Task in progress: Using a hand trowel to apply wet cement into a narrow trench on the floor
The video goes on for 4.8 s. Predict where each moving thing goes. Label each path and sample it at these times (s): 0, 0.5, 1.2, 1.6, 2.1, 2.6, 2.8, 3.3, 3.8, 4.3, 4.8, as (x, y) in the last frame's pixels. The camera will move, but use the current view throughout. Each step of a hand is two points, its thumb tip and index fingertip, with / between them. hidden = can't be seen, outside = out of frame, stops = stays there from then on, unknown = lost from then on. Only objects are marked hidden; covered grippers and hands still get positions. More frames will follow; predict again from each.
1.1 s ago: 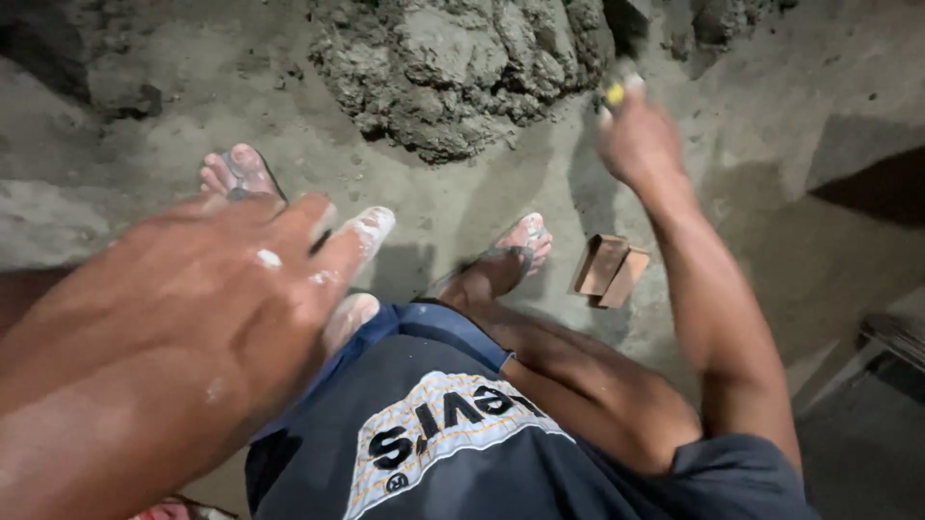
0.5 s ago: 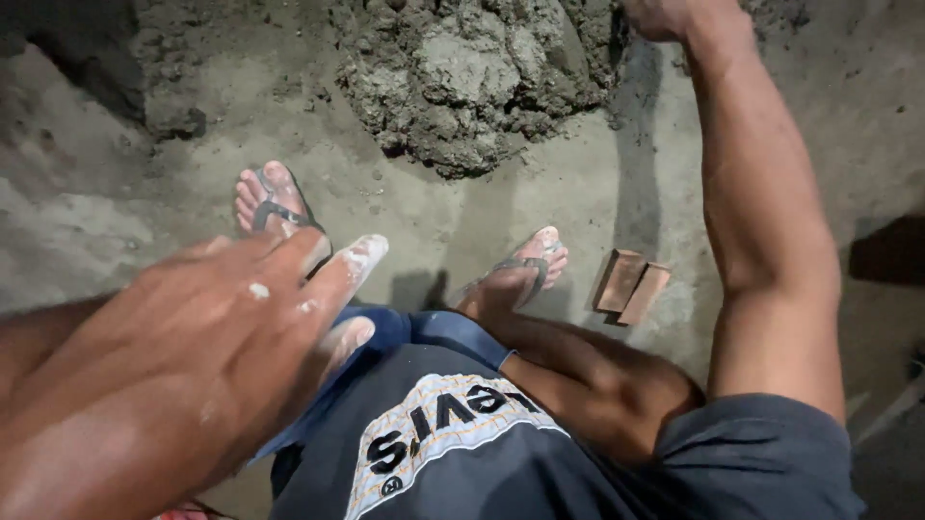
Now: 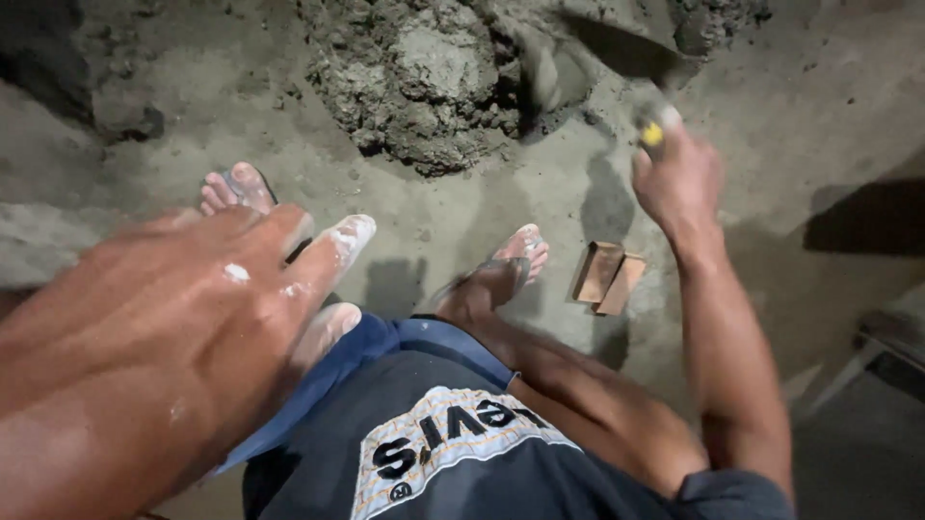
hand trowel with yellow and black handle: (639, 81) (555, 112) (595, 66) (572, 90) (601, 59) (658, 59) (611, 41) (636, 92) (590, 99) (639, 165) (555, 96)
left hand: (348, 326)/(335, 254) (339, 340)/(320, 335) (350, 324)/(322, 293) (353, 288)/(327, 258) (360, 289)/(322, 273) (338, 299)/(305, 278) (361, 296)/(347, 271) (339, 320)/(323, 273) (359, 308)/(315, 282) (333, 289)/(291, 265) (339, 330)/(322, 288)
right hand: (642, 154)/(656, 123) (553, 159)/(543, 167) (588, 111)/(610, 110) (573, 118)/(555, 157) (586, 94)/(620, 53) (647, 116)/(666, 104) (621, 49)/(592, 106) (626, 132)/(631, 143) (590, 143)/(578, 165) (628, 222)/(629, 220) (550, 158)/(557, 150)

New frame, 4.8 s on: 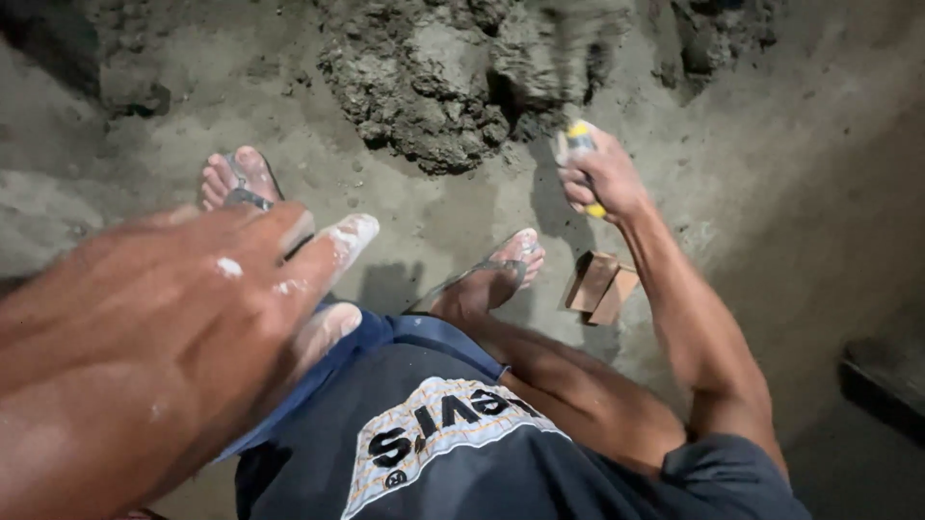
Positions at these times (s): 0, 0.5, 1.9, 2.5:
hand trowel with yellow and black handle: (569, 104) (609, 76) (583, 62) (585, 86)
left hand: (350, 317)/(333, 275) (356, 291)/(363, 199) (368, 281)/(371, 216) (374, 276)/(363, 228)
right hand: (559, 164)/(567, 157) (612, 96)/(608, 125) (578, 93)/(579, 89) (599, 118)/(583, 97)

